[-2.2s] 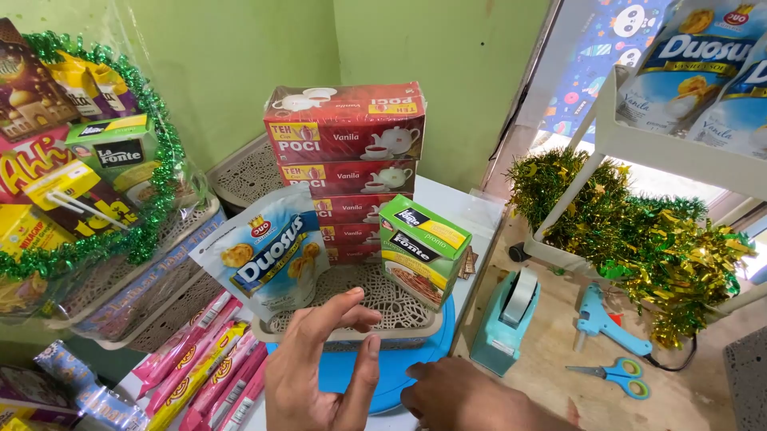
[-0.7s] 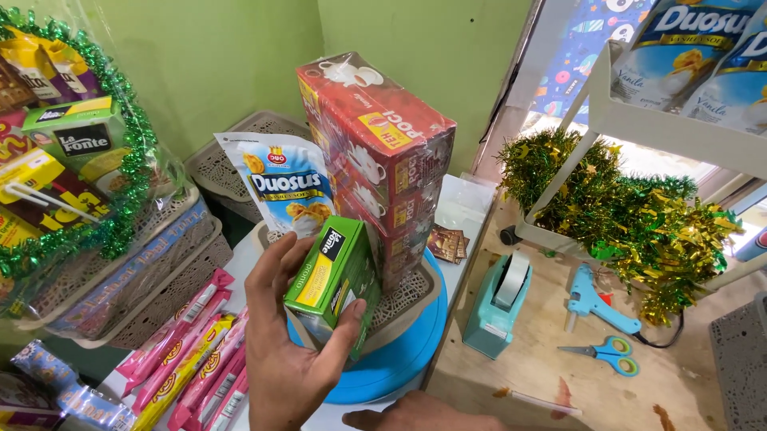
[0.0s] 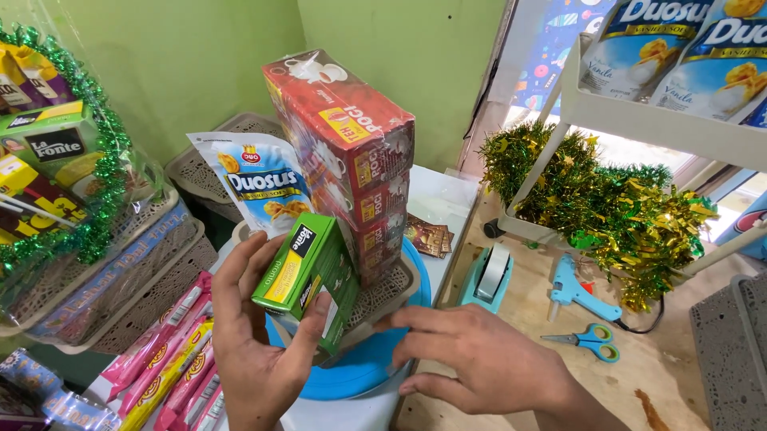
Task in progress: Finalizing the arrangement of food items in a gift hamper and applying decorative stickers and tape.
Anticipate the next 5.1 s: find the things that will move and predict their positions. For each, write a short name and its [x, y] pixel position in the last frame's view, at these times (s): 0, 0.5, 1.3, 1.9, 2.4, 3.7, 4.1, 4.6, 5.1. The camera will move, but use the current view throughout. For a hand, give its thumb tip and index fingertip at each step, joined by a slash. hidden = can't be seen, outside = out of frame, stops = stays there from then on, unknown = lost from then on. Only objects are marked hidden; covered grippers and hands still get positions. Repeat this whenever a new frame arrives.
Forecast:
green La Fonte pasta box: [307, 283] [302, 278] [304, 280] [303, 280] [290, 287] [312, 288] stops
blue and white Duosus pouch: [258, 186] [256, 186] [264, 185] [265, 174] [275, 164] [269, 183] stops
beige perforated basket: [336, 291] [336, 292] [337, 285] [334, 285] [333, 281] [323, 275] stops
left hand: [321, 298]/[263, 240] [320, 294]/[254, 224] [325, 328]/[289, 286] [330, 326]/[284, 314] [315, 345]/[277, 329] [337, 349]/[314, 295] [337, 351]/[315, 295] [338, 356]/[319, 303] [337, 358]/[319, 304]
right hand: [401, 385]/[393, 364] [392, 367]/[393, 335] [395, 380]/[404, 348] [413, 404]/[410, 369] [394, 418]/[386, 376] [372, 263]/[368, 249] [368, 258]/[368, 246] [354, 258]/[364, 252] [354, 257]/[370, 252]

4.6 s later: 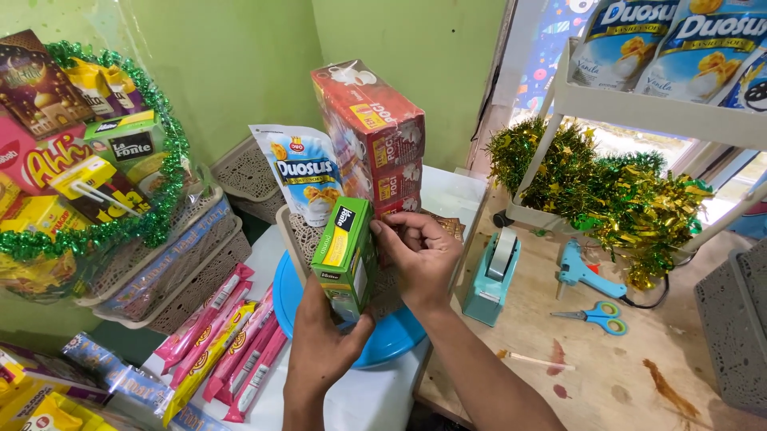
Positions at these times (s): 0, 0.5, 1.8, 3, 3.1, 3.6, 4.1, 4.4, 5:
right hand: [379, 224]/[387, 220] [379, 223]/[392, 219] [376, 232]/[385, 229] [392, 226]/[394, 220] [393, 226]/[395, 220] [396, 225]/[398, 221] [395, 243]/[396, 244] [388, 237]/[397, 238] [380, 230]/[390, 231]

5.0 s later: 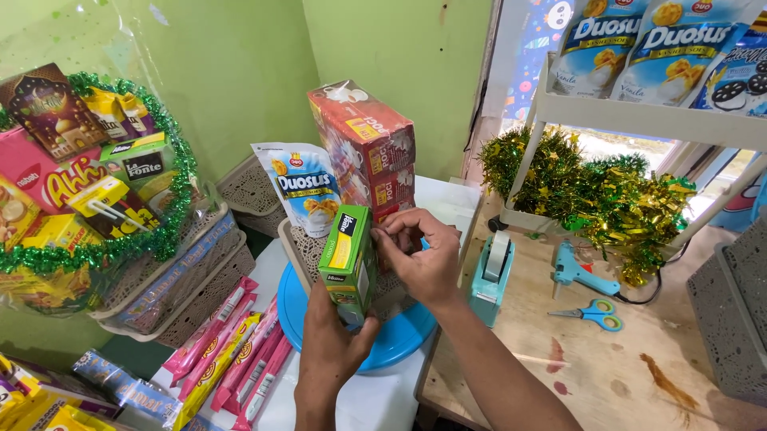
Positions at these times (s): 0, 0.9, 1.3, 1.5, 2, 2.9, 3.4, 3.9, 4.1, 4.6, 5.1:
left hand: [370, 312]/[350, 271] [370, 314]/[351, 272] [370, 313]/[348, 273] [370, 314]/[351, 275] [370, 314]/[352, 274] [375, 313]/[355, 274] [375, 313]/[355, 275] [374, 312]/[355, 274] [373, 312]/[356, 274] [375, 312]/[355, 274] [379, 335]/[360, 283]
right hand: [377, 232]/[387, 232] [378, 225]/[387, 228] [374, 229]/[388, 229] [377, 228]/[388, 228] [386, 230]/[392, 229] [389, 221]/[415, 217] [385, 219]/[411, 173] [385, 219]/[411, 179] [384, 224]/[408, 182] [389, 222]/[409, 181] [408, 291]/[413, 284]

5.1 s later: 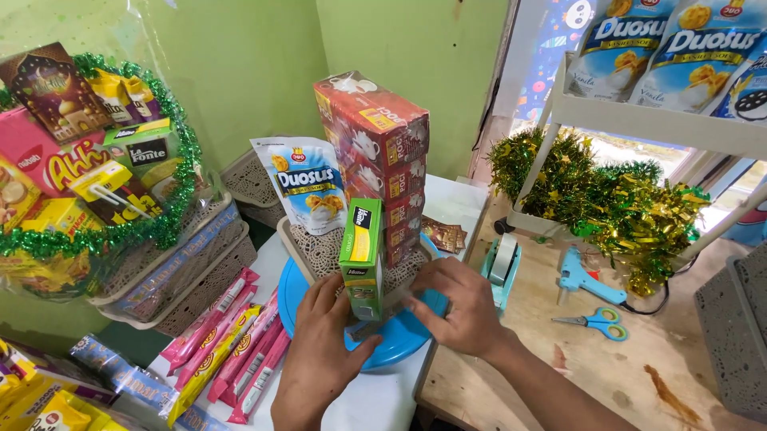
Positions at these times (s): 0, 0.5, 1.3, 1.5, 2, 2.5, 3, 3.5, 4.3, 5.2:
green La Fonte pasta box: [363, 257] [389, 246] [407, 187] [401, 183] [410, 194] stops
stack of red Teh Poci tea boxes: [376, 164] [365, 156] [319, 153] [312, 149] [324, 153] stops
blue and white Duosus pouch: [306, 184] [290, 194] [301, 248] [307, 249] [288, 244] [281, 237] stops
left hand: [377, 337]/[360, 283] [365, 336]/[361, 292] [383, 325]/[377, 287] [389, 327]/[376, 286] [389, 335]/[365, 291] [406, 338]/[381, 288] [478, 337]/[466, 307] [488, 299]/[482, 287] [490, 290]/[489, 288] [490, 289]/[492, 287]
right hand: [409, 294]/[414, 286] [425, 293]/[422, 265] [437, 293]/[434, 267] [426, 303]/[427, 284] [407, 336]/[420, 318] [408, 349]/[416, 329] [484, 288]/[489, 268] [497, 305]/[503, 282] [501, 304]/[506, 287] [495, 306]/[506, 292]

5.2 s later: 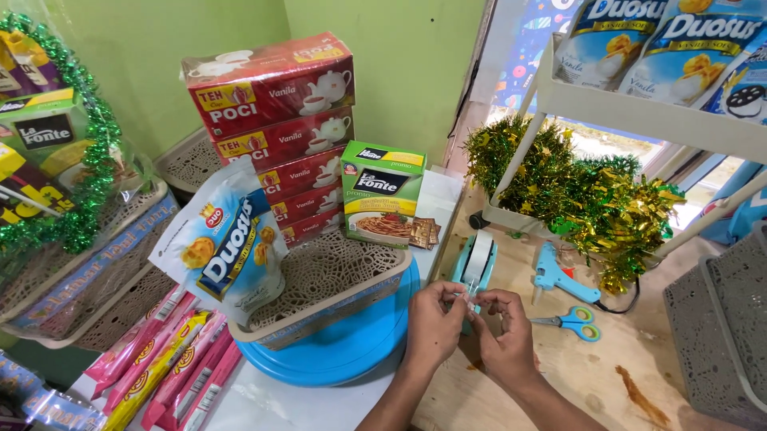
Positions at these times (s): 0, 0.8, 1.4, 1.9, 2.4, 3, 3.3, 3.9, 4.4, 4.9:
small piece of clear tape: [471, 304] [465, 314] [465, 315] [447, 327] [447, 331] [459, 334] [461, 335] [440, 331] [427, 332] [432, 330]
left hand: [465, 294]/[468, 291] [460, 312]/[447, 307] [461, 316]/[451, 318] [448, 330]/[444, 330] [444, 336]/[435, 324] [454, 342]/[448, 332] [458, 344]/[452, 337] [433, 339]/[428, 337] [421, 344]/[401, 321] [425, 334]/[410, 305]
right hand: [470, 312]/[482, 296] [468, 319]/[481, 301] [466, 320]/[479, 300] [467, 320]/[477, 299] [478, 312]/[490, 293] [463, 336]/[459, 329] [469, 333]/[462, 334] [453, 333]/[446, 318] [431, 338]/[432, 326] [435, 324]/[437, 327]

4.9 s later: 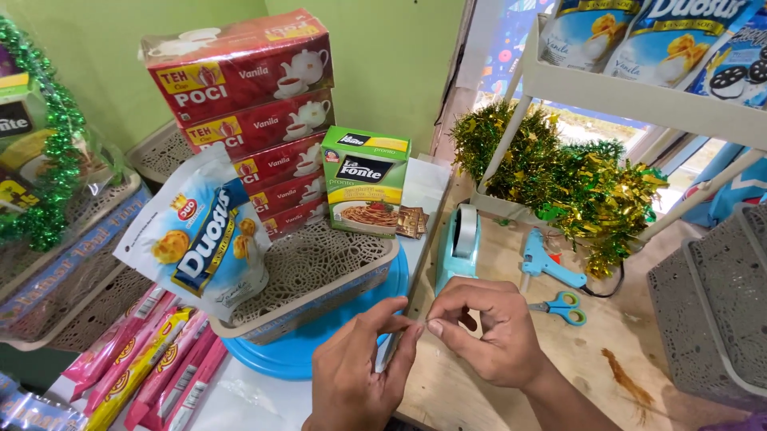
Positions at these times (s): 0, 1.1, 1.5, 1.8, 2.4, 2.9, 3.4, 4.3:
small piece of clear tape: [424, 323] [365, 295] [376, 297] [377, 299] [372, 296] [380, 301] [379, 307] [372, 308]
left hand: [417, 327]/[401, 298] [353, 293]/[357, 289] [365, 298]/[365, 292] [369, 299]/[366, 294] [366, 298]/[364, 298] [371, 300]/[372, 298] [373, 311]/[374, 303] [365, 307]/[364, 304]
right hand: [428, 317]/[430, 320] [393, 292]/[391, 277] [383, 304]/[383, 291] [382, 302]/[383, 299] [386, 305]/[385, 293] [389, 301]/[388, 302] [380, 309]/[379, 308] [378, 310]/[380, 312]

